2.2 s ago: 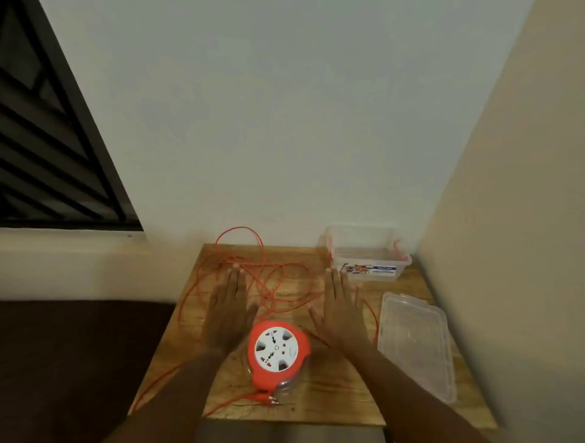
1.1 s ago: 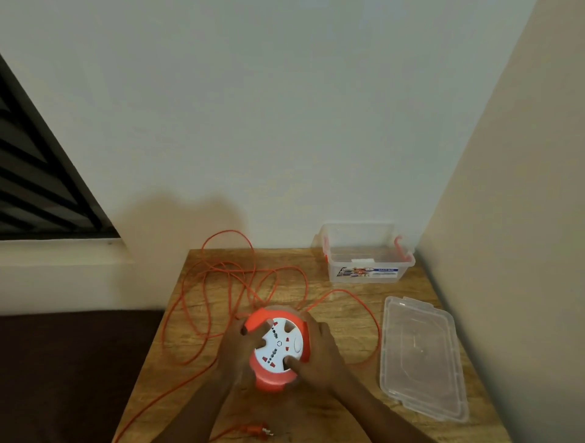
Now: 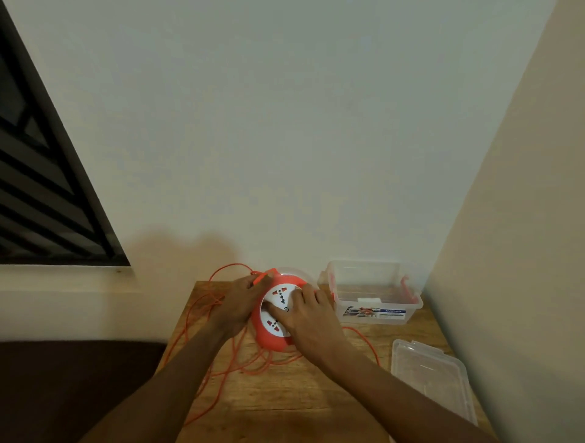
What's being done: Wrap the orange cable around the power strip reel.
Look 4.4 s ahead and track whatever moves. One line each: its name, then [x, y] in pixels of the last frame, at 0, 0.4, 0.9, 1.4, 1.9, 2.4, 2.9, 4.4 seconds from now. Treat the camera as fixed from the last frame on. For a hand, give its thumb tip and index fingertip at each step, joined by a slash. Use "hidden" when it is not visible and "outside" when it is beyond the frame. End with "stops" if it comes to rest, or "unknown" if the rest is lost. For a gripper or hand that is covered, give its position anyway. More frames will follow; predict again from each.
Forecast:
orange and white power strip reel: [283, 310] [277, 308] [291, 305] [287, 313] [281, 315] [289, 293] [284, 298] [285, 290]
left hand: [275, 272]/[282, 280] [275, 276]/[280, 276] [283, 268]/[286, 280] [279, 274]/[285, 284] [280, 275]/[283, 285] [278, 258]/[283, 267] [282, 259]/[284, 273] [280, 251]/[284, 262]
right hand: [286, 343]/[272, 303] [289, 334]/[268, 306] [282, 304]/[301, 281] [303, 336]/[279, 320] [299, 339]/[275, 328] [278, 305]/[279, 266] [308, 312]/[286, 313] [301, 304]/[276, 295]

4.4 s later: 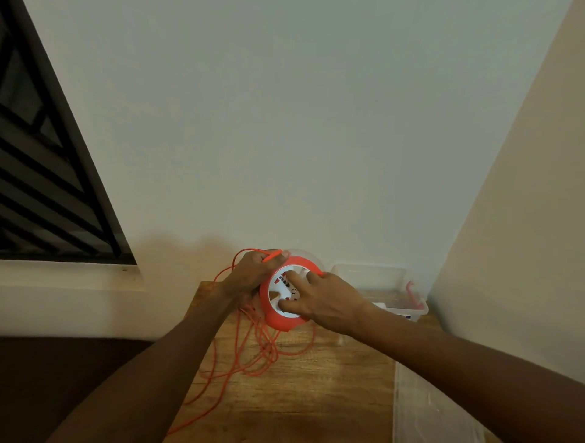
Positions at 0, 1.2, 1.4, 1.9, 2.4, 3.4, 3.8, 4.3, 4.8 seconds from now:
orange and white power strip reel: [291, 291] [285, 287] [289, 288] [286, 277] [285, 279] [285, 279] [284, 285] [281, 290] [281, 282]
orange cable with plug: [245, 347] [241, 353] [240, 353] [238, 352] [239, 353] [238, 354] stops
left hand: [286, 253]/[290, 264] [283, 247]/[288, 260] [291, 248]/[295, 259] [280, 240]/[286, 249] [279, 239]/[288, 251] [280, 240]/[287, 249] [283, 244]/[290, 256] [288, 248]/[291, 262] [285, 241]/[288, 252]
right hand: [306, 306]/[281, 297] [308, 305]/[288, 303] [297, 309]/[281, 306] [276, 284]/[282, 250] [310, 295]/[290, 291] [288, 304]/[287, 252] [306, 301]/[284, 302] [307, 301]/[294, 298] [293, 291]/[257, 271]

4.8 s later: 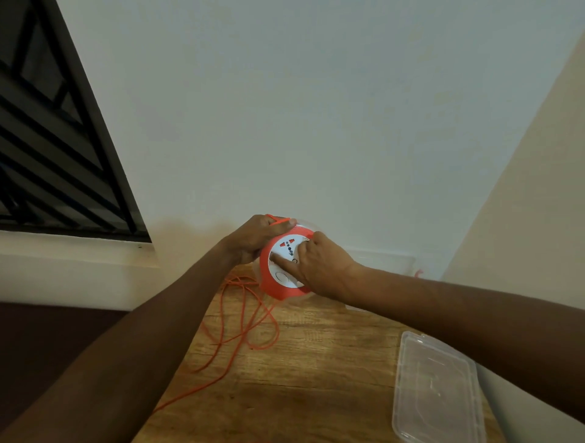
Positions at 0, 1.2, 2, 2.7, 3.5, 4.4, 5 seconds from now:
orange and white power strip reel: [290, 261] [295, 256] [290, 261] [297, 253] [298, 257] [291, 259] [291, 275]
left hand: [295, 221]/[298, 233] [298, 216]/[303, 224] [295, 221]/[299, 233] [291, 216]/[297, 226] [299, 219]/[301, 231] [292, 218]/[296, 230] [297, 233]/[299, 247]
right hand: [301, 271]/[267, 249] [302, 269]/[287, 230] [307, 280]/[277, 268] [295, 270]/[306, 234] [311, 269]/[280, 242] [310, 279]/[284, 273] [325, 285]/[304, 282]

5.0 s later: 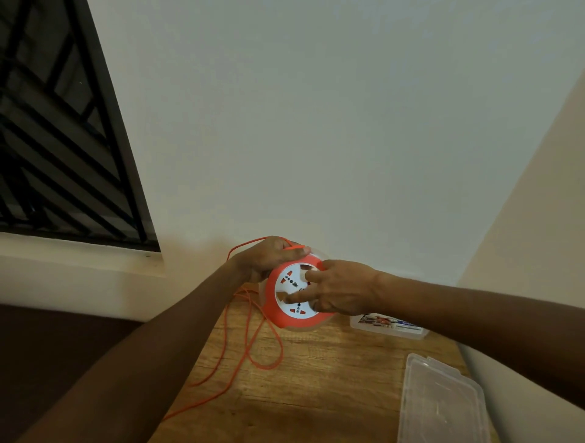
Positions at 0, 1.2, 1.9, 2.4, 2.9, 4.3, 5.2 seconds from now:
orange and white power strip reel: [298, 290] [300, 277] [305, 269] [302, 274] [303, 279] [304, 271] [303, 268]
left hand: [305, 248]/[306, 262] [304, 236]/[306, 248] [303, 228]/[309, 238] [304, 231]/[309, 245] [304, 237]/[307, 249] [302, 229]/[307, 240] [295, 226]/[301, 238]
right hand: [332, 301]/[311, 297] [324, 296]/[302, 289] [307, 290]/[308, 240] [329, 289]/[300, 283] [331, 289]/[315, 286] [314, 287]/[282, 264] [315, 288]/[282, 269]

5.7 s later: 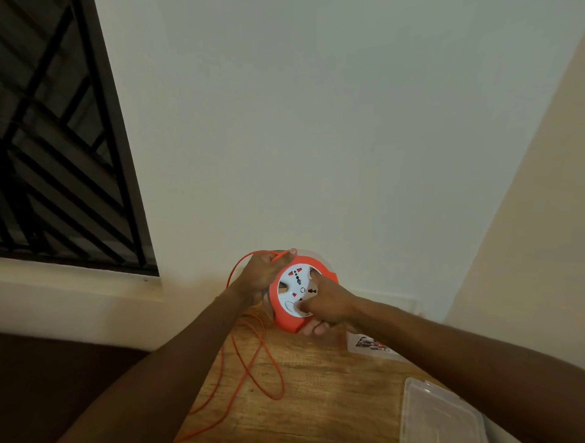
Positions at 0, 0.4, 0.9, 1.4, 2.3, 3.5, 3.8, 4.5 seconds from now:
orange and white power strip reel: [301, 290] [299, 292] [302, 291] [301, 289] [305, 288] [300, 300] [301, 290] [307, 280]
orange cable with plug: [249, 367] [249, 366] [256, 354] [255, 355] [259, 351] [262, 347] stops
left hand: [292, 251]/[299, 263] [293, 252]/[299, 264] [300, 251]/[304, 261] [296, 248]/[303, 258] [302, 248]/[306, 257] [305, 257]/[310, 268] [303, 248]/[309, 259] [299, 241]/[304, 250]
right hand: [300, 306]/[314, 270] [326, 309]/[302, 300] [311, 307]/[282, 293] [321, 308]/[297, 280] [309, 307]/[294, 267] [337, 320]/[305, 310] [321, 316]/[294, 300] [307, 297]/[304, 256]

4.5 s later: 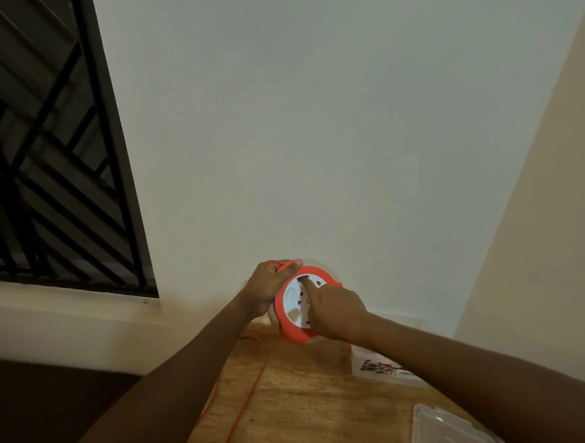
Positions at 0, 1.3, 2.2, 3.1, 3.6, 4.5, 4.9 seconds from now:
orange and white power strip reel: [306, 301] [297, 312] [304, 323] [300, 309] [299, 309] [298, 328] [294, 320]
orange cable with plug: [261, 369] [259, 375] [259, 378] [262, 371] [266, 376] [260, 386] [259, 386]
left hand: [297, 261]/[303, 270] [302, 269]/[306, 279] [307, 278]/[310, 289] [303, 268]/[304, 272] [301, 269]/[300, 273] [310, 283]/[310, 290] [306, 278]/[306, 287]
right hand: [306, 320]/[303, 277] [317, 335]/[282, 319] [338, 340]/[310, 332] [317, 327]/[283, 302] [337, 338]/[308, 320] [334, 346]/[304, 338] [329, 335]/[288, 326]

